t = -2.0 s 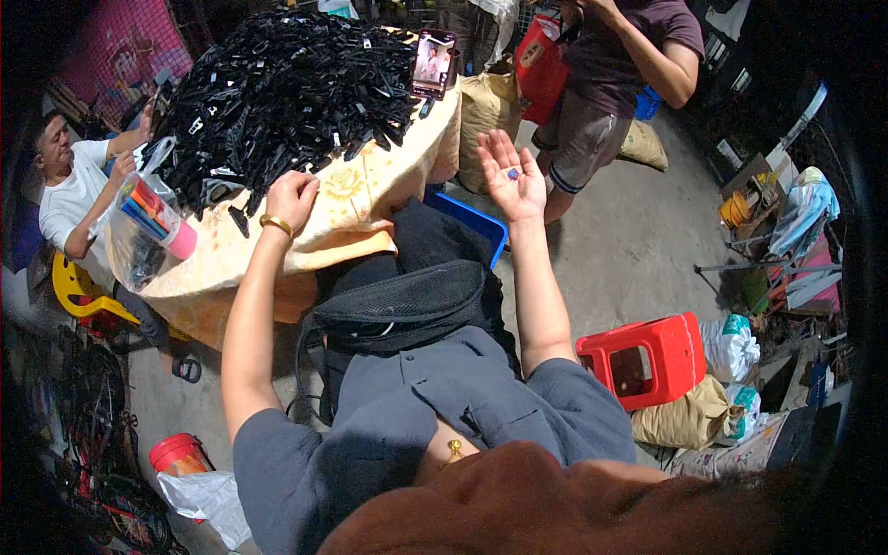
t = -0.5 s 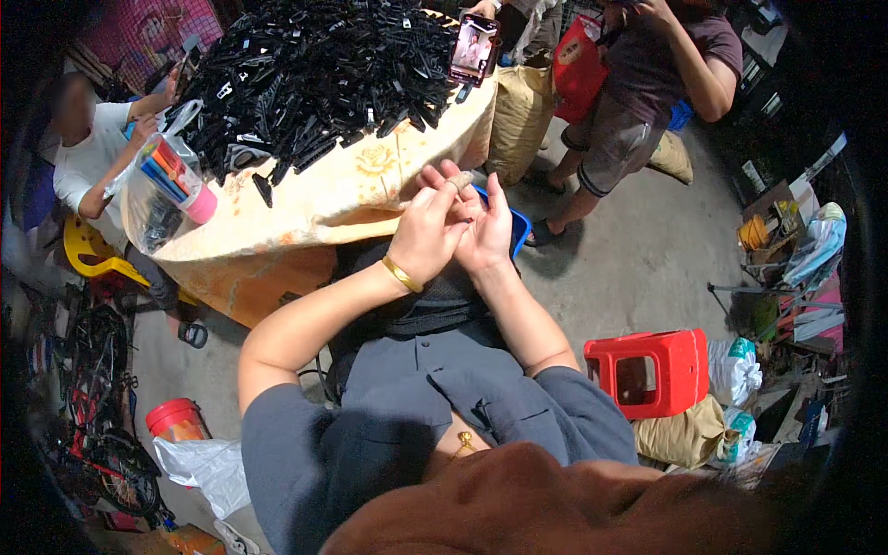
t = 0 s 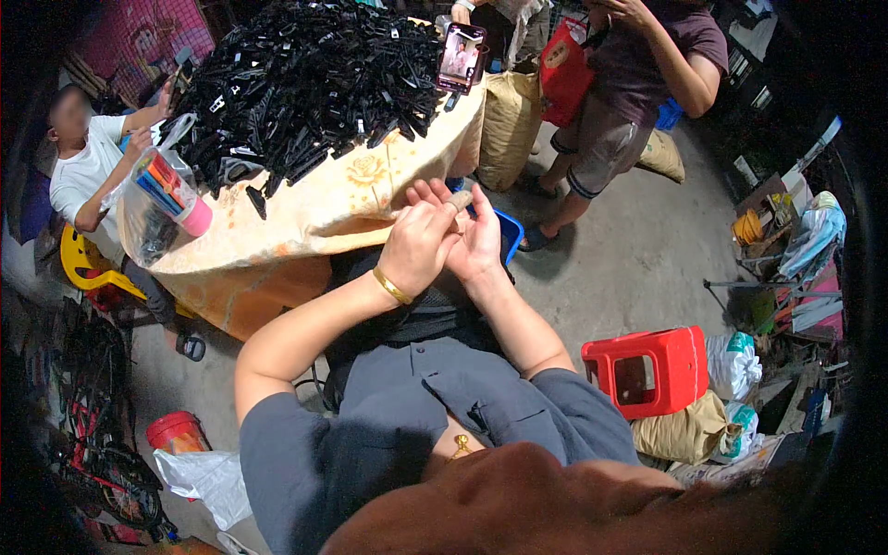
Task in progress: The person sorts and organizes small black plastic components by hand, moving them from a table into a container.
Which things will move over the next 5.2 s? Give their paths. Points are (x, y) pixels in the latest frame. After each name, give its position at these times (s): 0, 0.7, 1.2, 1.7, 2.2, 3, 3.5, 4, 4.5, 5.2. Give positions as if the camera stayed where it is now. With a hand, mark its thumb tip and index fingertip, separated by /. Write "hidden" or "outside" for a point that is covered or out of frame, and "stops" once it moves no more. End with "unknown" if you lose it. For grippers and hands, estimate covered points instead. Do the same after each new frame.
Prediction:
left hand: (454, 234)/(463, 197) (452, 244)/(467, 211) (454, 240)/(474, 210) (458, 248)/(473, 219) (457, 249)/(474, 222) (456, 253)/(469, 232) (455, 255)/(472, 230) (458, 258)/(479, 228) (457, 255)/(476, 229) (446, 259)/(456, 246)

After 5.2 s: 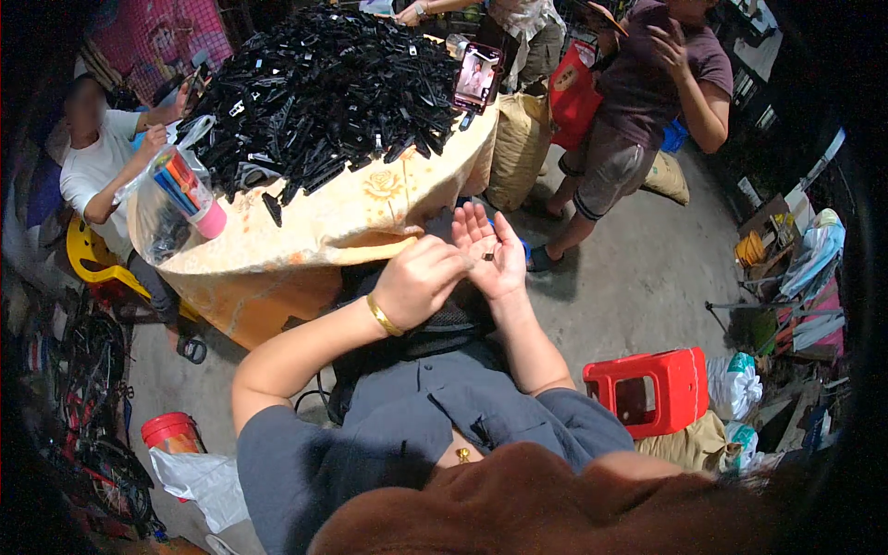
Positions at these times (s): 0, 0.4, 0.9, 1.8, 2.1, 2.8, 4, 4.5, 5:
small blue square chip: (488, 257) (537, 229) (498, 185) hidden hidden (533, 214) hidden hidden hidden
left hand: (458, 275)/(468, 262) (360, 227)/(359, 212) (342, 198)/(338, 184) (448, 204)/(457, 173) (455, 207)/(461, 176) (335, 202)/(326, 180) (327, 207)/(312, 195) stops
right hand: (498, 213)/(482, 205) (555, 190)/(537, 179) (507, 145)/(478, 139) (472, 157)/(426, 153) (483, 164)/(436, 155) (554, 187)/(527, 169) (603, 181)/(581, 158) (603, 177)/(583, 155) (607, 177)/(587, 154)

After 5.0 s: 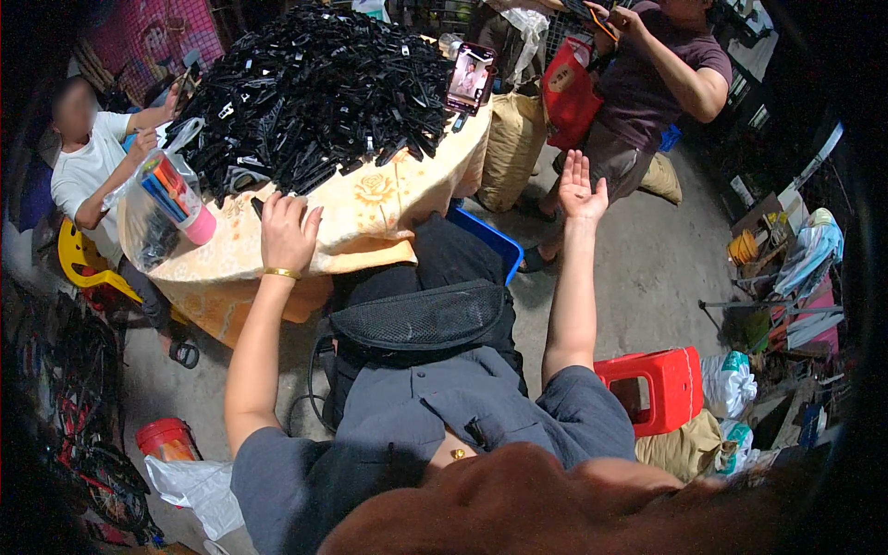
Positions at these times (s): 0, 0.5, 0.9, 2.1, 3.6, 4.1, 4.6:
right hand: (602, 179)/(583, 156) (598, 181)/(578, 160) (599, 181)/(579, 160) (600, 182)/(582, 161) (620, 164)/(598, 141) (615, 156)/(603, 140) (615, 167)/(603, 150)

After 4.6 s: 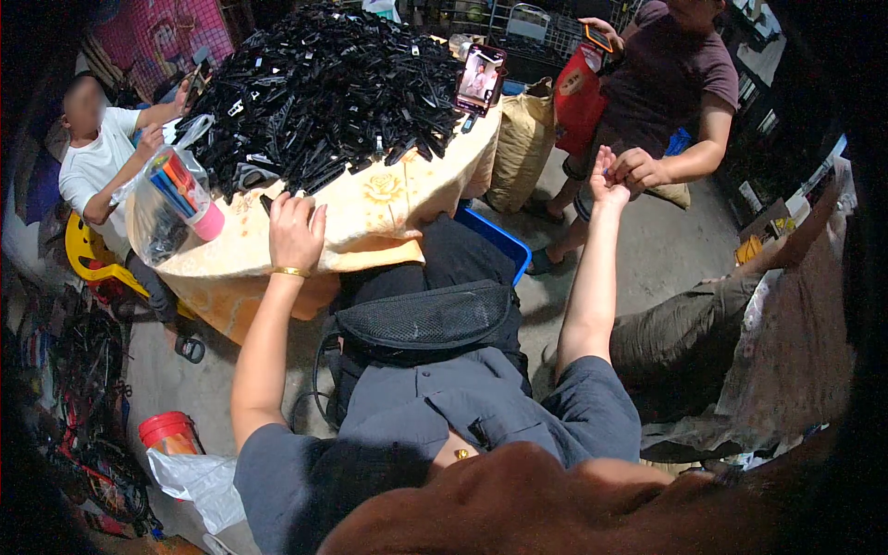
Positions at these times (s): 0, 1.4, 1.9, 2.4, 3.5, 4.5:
small blue square chip: hidden (568, 204) (558, 215) (549, 218) (546, 211) (493, 247)
small black chip with connector: hidden hidden (550, 207) (541, 208) (539, 201) (482, 239)
right hand: (624, 170)/(612, 153) (573, 179)/(567, 158) (584, 184)/(551, 161) (584, 191)/(544, 163) (577, 185)/(539, 157) (523, 201)/(471, 189)

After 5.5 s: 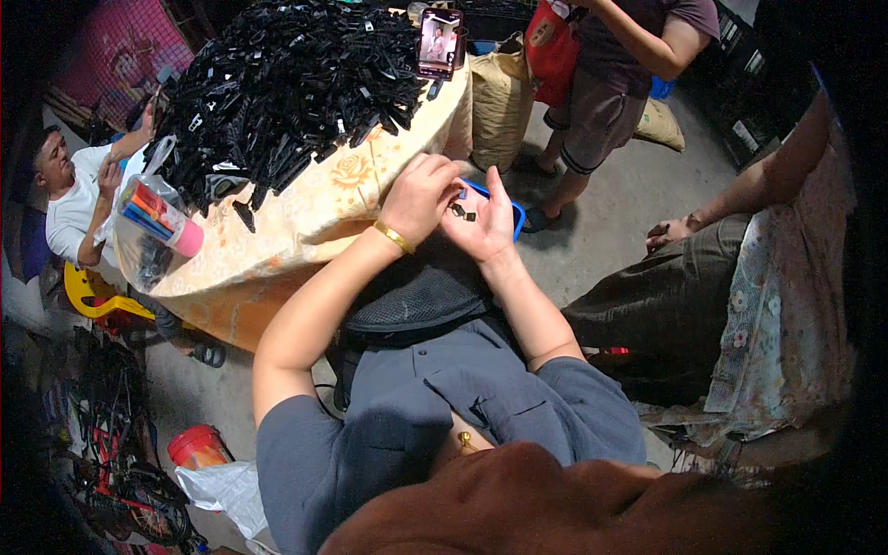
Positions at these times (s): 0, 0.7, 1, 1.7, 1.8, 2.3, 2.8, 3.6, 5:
small black chip with connector: (459, 211) hidden hidden (473, 235) stops
left hand: (459, 191)/(467, 176) (474, 225)/(475, 211) (469, 243)/(472, 230) (451, 214)/(453, 182) (449, 211)/(450, 182) (450, 195)/(455, 168) (450, 218)/(459, 185) (451, 204)/(462, 168) (449, 217)/(455, 181)
right hand: (491, 167)/(445, 167) (494, 165)/(433, 161) (499, 167)/(436, 159) (493, 169)/(433, 164) (493, 169)/(433, 166) (488, 170)/(437, 172) (485, 168)/(425, 171) (479, 172)/(441, 179) (485, 172)/(437, 179)

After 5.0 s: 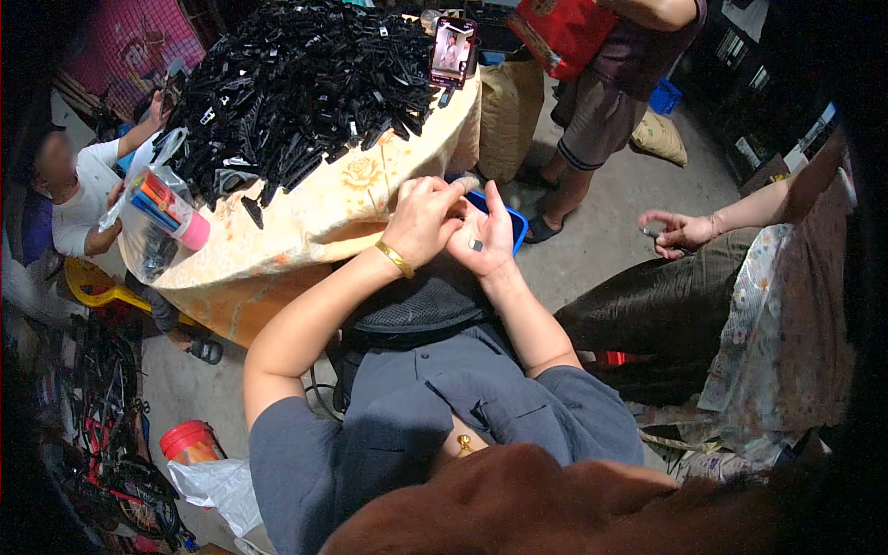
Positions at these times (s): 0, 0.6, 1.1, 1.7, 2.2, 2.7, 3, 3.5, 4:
small blue square chip: hidden hidden hidden hidden hidden hidden hidden (479, 213) (512, 206)
small black chip with connector: (476, 246) (476, 247) (478, 246) (477, 247) (478, 247) (478, 247) (481, 246) (492, 238) (520, 229)
left hand: (456, 223)/(464, 188) (451, 223)/(472, 180) (454, 220)/(471, 181) (453, 222)/(474, 180) (458, 219)/(475, 177) (460, 223)/(477, 182) (463, 222)/(481, 185) (435, 174)/(438, 155) (364, 190)/(359, 174)
right hand: (492, 181)/(446, 185) (492, 181)/(446, 186) (492, 182)/(448, 187) (491, 181)/(447, 185) (492, 183)/(447, 185) (492, 184)/(446, 186) (495, 183)/(453, 185) (510, 179)/(456, 171) (540, 179)/(495, 162)

